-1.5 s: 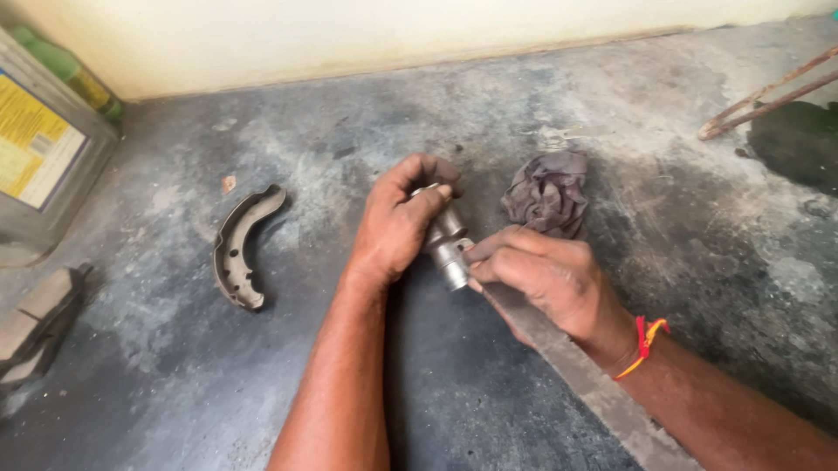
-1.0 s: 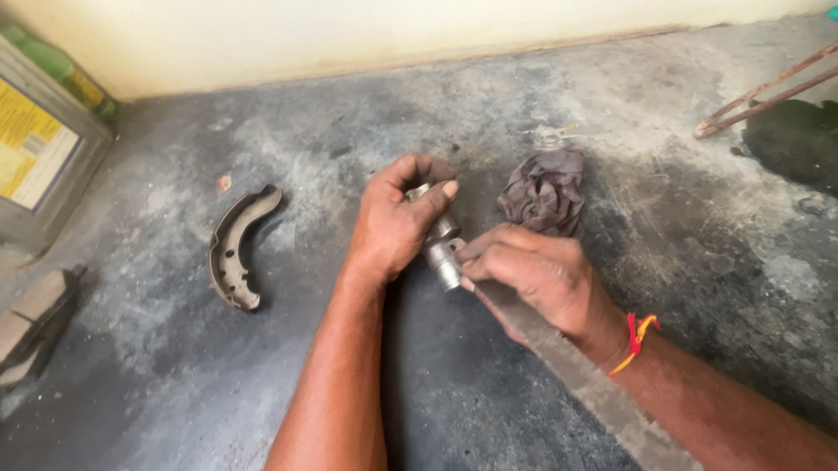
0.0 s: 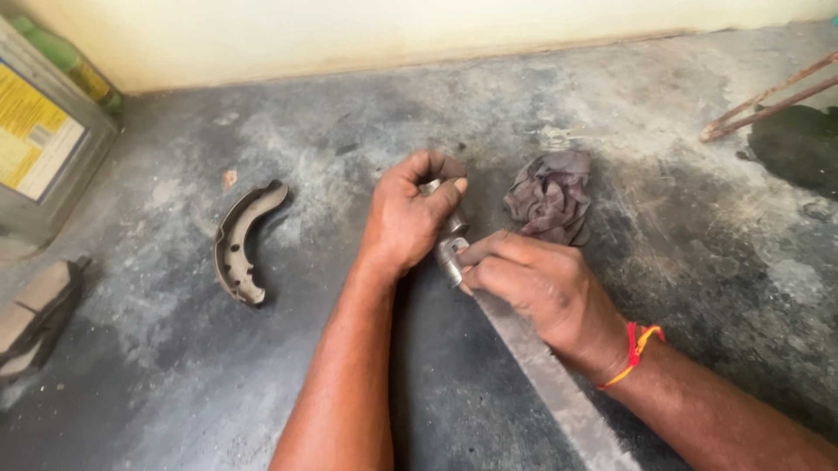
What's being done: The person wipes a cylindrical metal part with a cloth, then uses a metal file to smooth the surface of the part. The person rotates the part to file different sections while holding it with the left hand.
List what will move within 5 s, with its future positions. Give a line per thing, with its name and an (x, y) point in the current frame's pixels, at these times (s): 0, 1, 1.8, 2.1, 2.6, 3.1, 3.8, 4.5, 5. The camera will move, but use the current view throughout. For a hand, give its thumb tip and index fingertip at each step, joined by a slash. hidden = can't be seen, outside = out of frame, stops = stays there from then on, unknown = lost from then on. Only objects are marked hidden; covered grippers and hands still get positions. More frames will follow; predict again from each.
long flat metal file: (540, 365) (585, 365) (542, 374) (540, 367) (553, 371) (553, 370) (562, 371) (530, 372) (533, 371)
left hand: (459, 186)/(457, 179) (456, 191)/(461, 183) (447, 190)/(451, 171) (440, 189)/(445, 173) (436, 191)/(438, 177) (439, 189)/(441, 181) (435, 190)/(438, 179) (433, 187)/(436, 179) (433, 195)/(442, 180)
right hand: (483, 289)/(482, 286) (478, 283)/(487, 276) (466, 291)/(465, 292) (465, 304)/(464, 290) (469, 304)/(466, 291) (469, 298)/(466, 286) (467, 289)/(470, 280) (464, 299)/(463, 291) (476, 310)/(472, 305)

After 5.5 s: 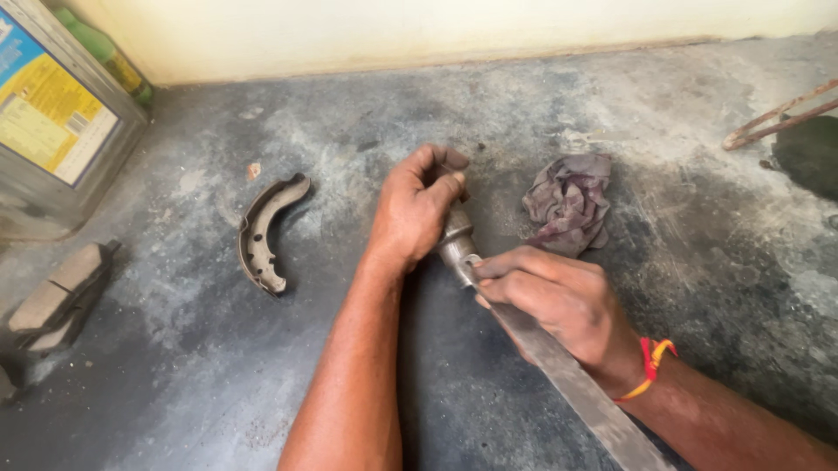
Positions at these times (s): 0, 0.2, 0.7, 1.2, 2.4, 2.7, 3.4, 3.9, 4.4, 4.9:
long flat metal file: (560, 370) (570, 368) (561, 367) (558, 365) (541, 366) (578, 362) (558, 368) (554, 368) (571, 373) (563, 368)
right hand: (488, 304)/(490, 294) (487, 296)/(493, 290) (484, 294)/(490, 291) (489, 292)/(491, 282) (488, 291)/(483, 281) (485, 270)/(490, 265) (488, 294)/(484, 282) (484, 287)/(484, 284) (485, 280)/(487, 278) (480, 281)/(485, 276)

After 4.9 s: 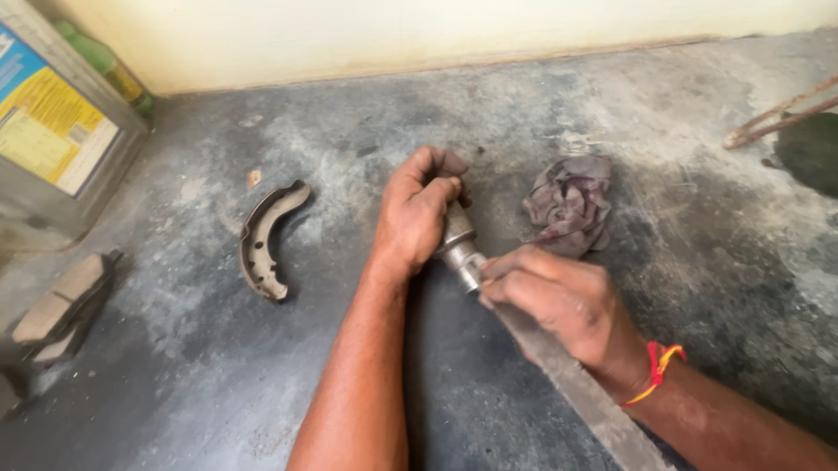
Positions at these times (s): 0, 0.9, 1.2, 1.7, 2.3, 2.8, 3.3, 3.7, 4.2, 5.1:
long flat metal file: (564, 370) (552, 372) (566, 370) (582, 371) (600, 373) (620, 372) (639, 368) (592, 369) (567, 365) (658, 333)
right hand: (480, 283)/(485, 278) (482, 298)/(486, 287) (486, 296)/(489, 285) (492, 290)/(496, 280) (485, 284)/(492, 280) (492, 283)/(496, 277) (490, 275)/(501, 273) (481, 282)/(492, 281) (486, 288)/(491, 278) (500, 261)/(502, 254)

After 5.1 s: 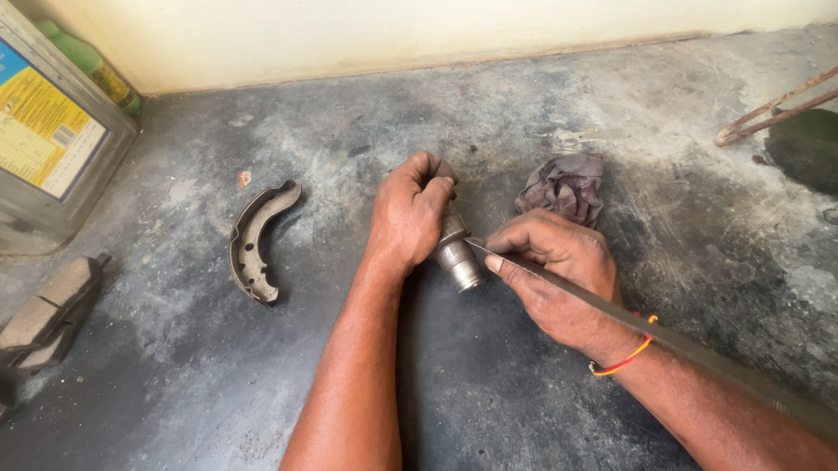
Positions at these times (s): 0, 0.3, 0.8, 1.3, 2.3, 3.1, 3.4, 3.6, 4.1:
long flat metal file: (648, 330) (548, 367) (631, 359) (660, 343) (614, 346) (585, 368) (573, 369) (571, 372) (556, 372)
right hand: (490, 260)/(492, 253) (460, 281)/(458, 280) (489, 266)/(492, 259) (487, 260)/(494, 256) (491, 255)/(491, 240) (481, 302)/(491, 282) (477, 302)/(482, 280) (480, 302)/(486, 286) (481, 308)/(486, 284)

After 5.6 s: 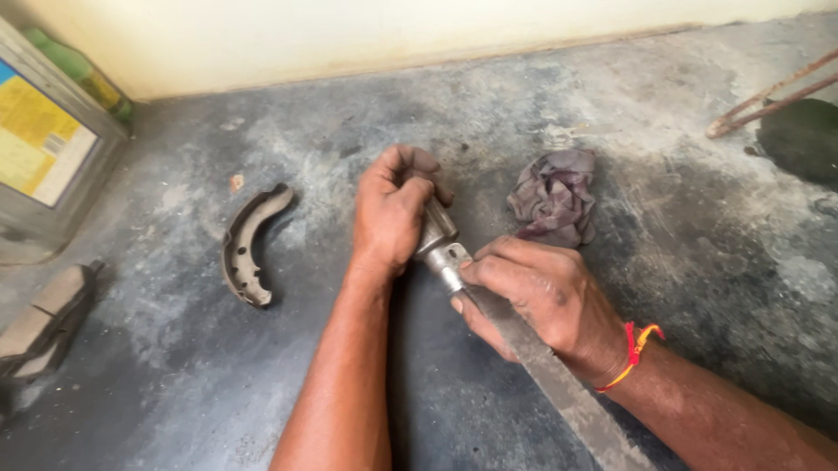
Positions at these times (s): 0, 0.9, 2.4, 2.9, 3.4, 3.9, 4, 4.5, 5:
long flat metal file: (545, 366) (551, 367) (549, 372) (537, 371) (535, 370) (522, 369) (522, 368) (547, 369) (583, 357)
left hand: (425, 185)/(434, 165) (425, 185)/(439, 166) (432, 177)/(437, 168) (434, 177)/(438, 170) (433, 178)/(439, 171) (437, 177)/(441, 172) stops
right hand: (465, 306)/(468, 278) (466, 295)/(469, 271) (490, 290)/(469, 275) (484, 294)/(465, 275) (480, 294)/(468, 276) (479, 298)/(463, 281) (476, 292)/(460, 276) (483, 286)/(463, 270) (484, 260)/(481, 250)

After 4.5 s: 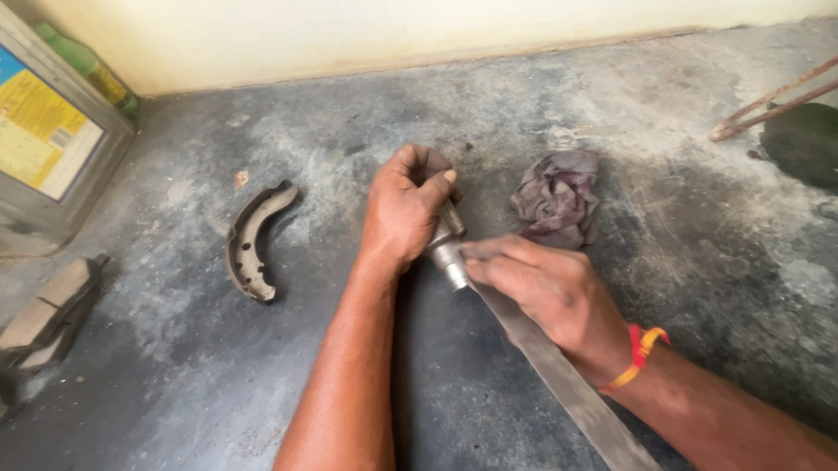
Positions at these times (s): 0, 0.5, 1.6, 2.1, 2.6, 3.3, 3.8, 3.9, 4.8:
long flat metal file: (550, 365) (585, 355) (642, 357) (619, 362) (608, 362) (577, 363) (572, 363) (562, 367) (577, 363)
right hand: (487, 283)/(467, 267) (488, 258)/(485, 248) (488, 271)/(492, 266) (487, 275)/(492, 268) (485, 277)/(489, 267) (480, 279)/(478, 269) (486, 288)/(486, 273) (479, 288)/(480, 280) (480, 283)/(481, 271)

